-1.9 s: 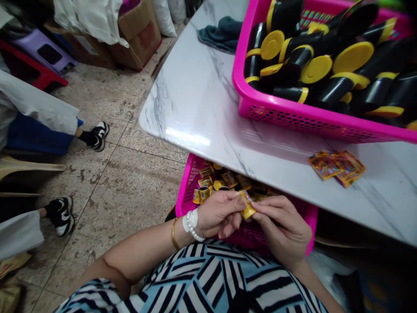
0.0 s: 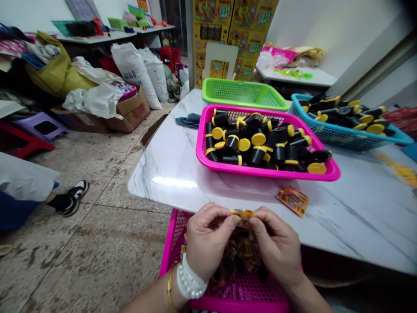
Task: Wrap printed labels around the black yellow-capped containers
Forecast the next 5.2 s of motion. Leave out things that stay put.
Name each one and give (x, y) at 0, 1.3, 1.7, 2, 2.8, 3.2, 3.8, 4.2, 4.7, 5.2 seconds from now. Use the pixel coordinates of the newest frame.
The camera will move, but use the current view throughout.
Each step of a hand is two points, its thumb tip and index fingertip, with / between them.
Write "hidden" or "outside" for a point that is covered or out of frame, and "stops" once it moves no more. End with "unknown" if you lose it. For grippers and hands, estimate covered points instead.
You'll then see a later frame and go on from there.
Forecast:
yellow printed label sleeve: (242, 215) hidden (223, 206) (228, 205) (222, 215) (220, 198) (225, 196) (228, 199) (226, 205) (224, 219)
black yellow-capped container: hidden hidden hidden hidden hidden hidden (250, 197) (246, 201) (241, 208) (234, 222)
left hand: (237, 218)/(235, 225) (168, 40)/(218, 60) (214, 206)/(216, 210) (217, 204)/(216, 203) (221, 208)/(218, 217) (218, 197)/(218, 199) (224, 191)/(222, 195) (224, 188)/(222, 199) (222, 193)/(225, 206) (238, 229)/(238, 214)

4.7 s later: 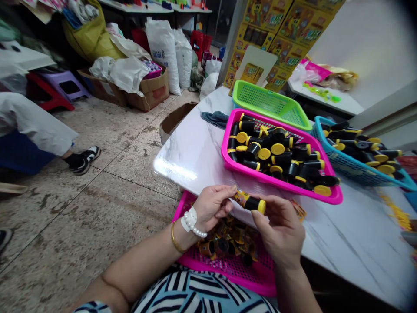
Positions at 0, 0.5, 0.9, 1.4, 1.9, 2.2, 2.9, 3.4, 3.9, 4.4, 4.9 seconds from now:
yellow printed label sleeve: (241, 198) (237, 208) (239, 209) (242, 213) (239, 213) (241, 220) (240, 221) (246, 222) (238, 228) hidden hidden
black yellow-capped container: (253, 203) (246, 213) (243, 211) (246, 215) (241, 216) (244, 222) (242, 225) (247, 225) (238, 231) hidden hidden
yellow printed label sleeve: hidden hidden hidden hidden hidden hidden hidden hidden hidden (287, 205) (255, 205)
left hand: (241, 188)/(239, 199) (250, 218)/(249, 207) (251, 211)/(248, 207) (251, 222)/(255, 208) (249, 214)/(247, 215) (253, 230)/(258, 225) (245, 217)/(239, 225) (251, 217)/(248, 230) (250, 233)/(240, 238) (250, 225)/(246, 221) (252, 202)/(250, 211)
right hand: (252, 210)/(261, 201) (250, 222)/(254, 207) (250, 222)/(253, 204) (251, 226)/(256, 212) (245, 232)/(252, 220) (248, 227)/(248, 216) (246, 232)/(247, 221) (251, 234)/(255, 229) (250, 246)/(248, 239) (289, 213)/(288, 209) (260, 207)/(258, 197)

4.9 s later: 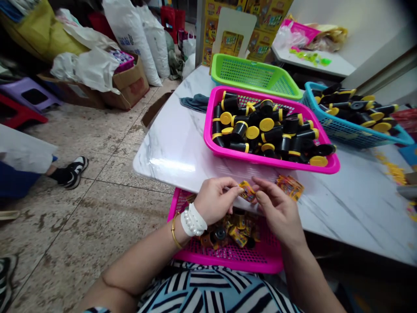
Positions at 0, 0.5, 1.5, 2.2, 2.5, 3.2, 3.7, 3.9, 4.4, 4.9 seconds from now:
yellow printed label sleeve: (248, 191) (249, 190) (235, 201) (221, 193) (215, 193) (221, 179) (226, 185) (222, 186) (225, 191) (231, 184)
black yellow-capped container: (239, 130) (239, 130) (239, 130) (239, 130) (239, 130) (249, 182) (241, 193) (241, 191) (246, 194) (254, 191)
left hand: (244, 189)/(243, 199) (244, 179)/(241, 186) (226, 206)/(231, 208) (220, 193)/(222, 198) (218, 189)/(213, 196) (221, 177)/(221, 179) (226, 179)/(226, 185) (223, 179)/(224, 187) (222, 186)/(226, 195) (227, 182)/(229, 184)
right hand: (253, 192)/(251, 181) (254, 183)/(258, 179) (240, 192)/(237, 203) (225, 196)/(226, 211) (252, 147)/(231, 136) (247, 196)/(239, 174) (241, 194)/(228, 173) (240, 186)/(230, 179) (246, 194)/(242, 187) (258, 195)/(252, 180)

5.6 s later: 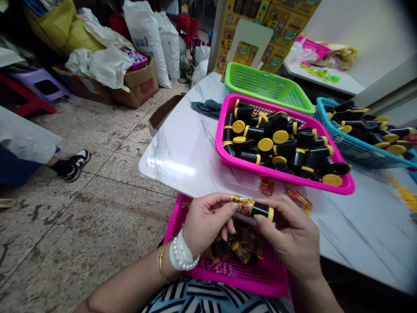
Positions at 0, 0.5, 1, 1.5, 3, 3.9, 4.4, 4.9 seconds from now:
yellow printed label sleeve: (242, 205) (239, 204) (267, 195) (266, 195) (289, 209) (283, 218) (281, 213) (277, 209)
black yellow-capped container: (261, 211) (255, 211) (277, 201) (273, 197) (294, 209) (290, 220) (288, 215) (284, 212)
left hand: (237, 202)/(239, 202) (253, 220)/(255, 201) (284, 213)/(282, 197) (284, 214)/(274, 203) (309, 206)/(282, 205) (312, 234)/(294, 224) (298, 229)/(281, 226) (294, 224)/(288, 224)
right hand: (256, 213)/(255, 204) (251, 220)/(255, 192) (277, 211)/(288, 203) (271, 208)/(273, 195) (288, 223)/(297, 206) (298, 223)/(297, 222) (291, 224)/(295, 214) (291, 219)/(290, 217)

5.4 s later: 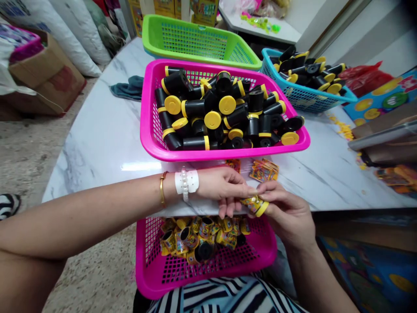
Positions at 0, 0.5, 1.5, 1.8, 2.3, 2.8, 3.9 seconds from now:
yellow printed label sleeve: (253, 203) (248, 187) (250, 186) (248, 184) (252, 193) (258, 200) (246, 213)
black yellow-capped container: (257, 205) (253, 189) (253, 187) (251, 186) (257, 195) (260, 202) (246, 216)
left hand: (268, 196)/(248, 205) (263, 194)/(249, 185) (256, 181)/(249, 184) (258, 190)/(253, 186) (266, 201)/(262, 195) (274, 189)/(257, 183) (258, 199)/(244, 204)
right hand: (260, 208)/(263, 200) (259, 194)/(260, 180) (253, 196)/(261, 177) (252, 192)/(257, 179) (262, 194)/(266, 191) (263, 202)/(265, 194) (254, 223)/(248, 229)

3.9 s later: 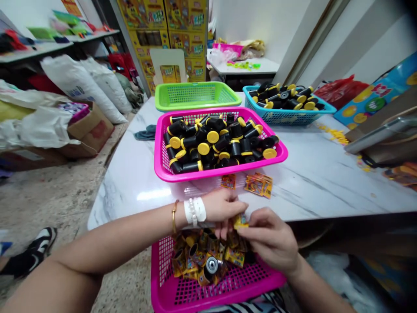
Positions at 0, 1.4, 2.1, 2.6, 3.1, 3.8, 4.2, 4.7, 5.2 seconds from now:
yellow printed label sleeve: (228, 182) (223, 182) (213, 216) (193, 226) (185, 221) (197, 220) (200, 216) (199, 237) (204, 233)
black yellow-capped container: (203, 150) (203, 150) (203, 150) (203, 150) (209, 171) (220, 213) (220, 213) (207, 235) (211, 231)
left hand: (251, 208)/(241, 214) (223, 186)/(217, 195) (210, 218)/(213, 219) (191, 221)/(194, 221) (186, 218)/(185, 221) (195, 215)/(196, 220) (194, 211)/(200, 218) (215, 238)/(214, 224) (212, 237)/(211, 228)
right hand: (247, 229)/(237, 232) (228, 183)/(233, 186) (215, 217)/(216, 222) (209, 166)/(201, 160) (203, 157)/(194, 154) (222, 216)/(217, 202) (219, 223)/(217, 208) (217, 237)/(206, 225) (222, 245)/(212, 220)

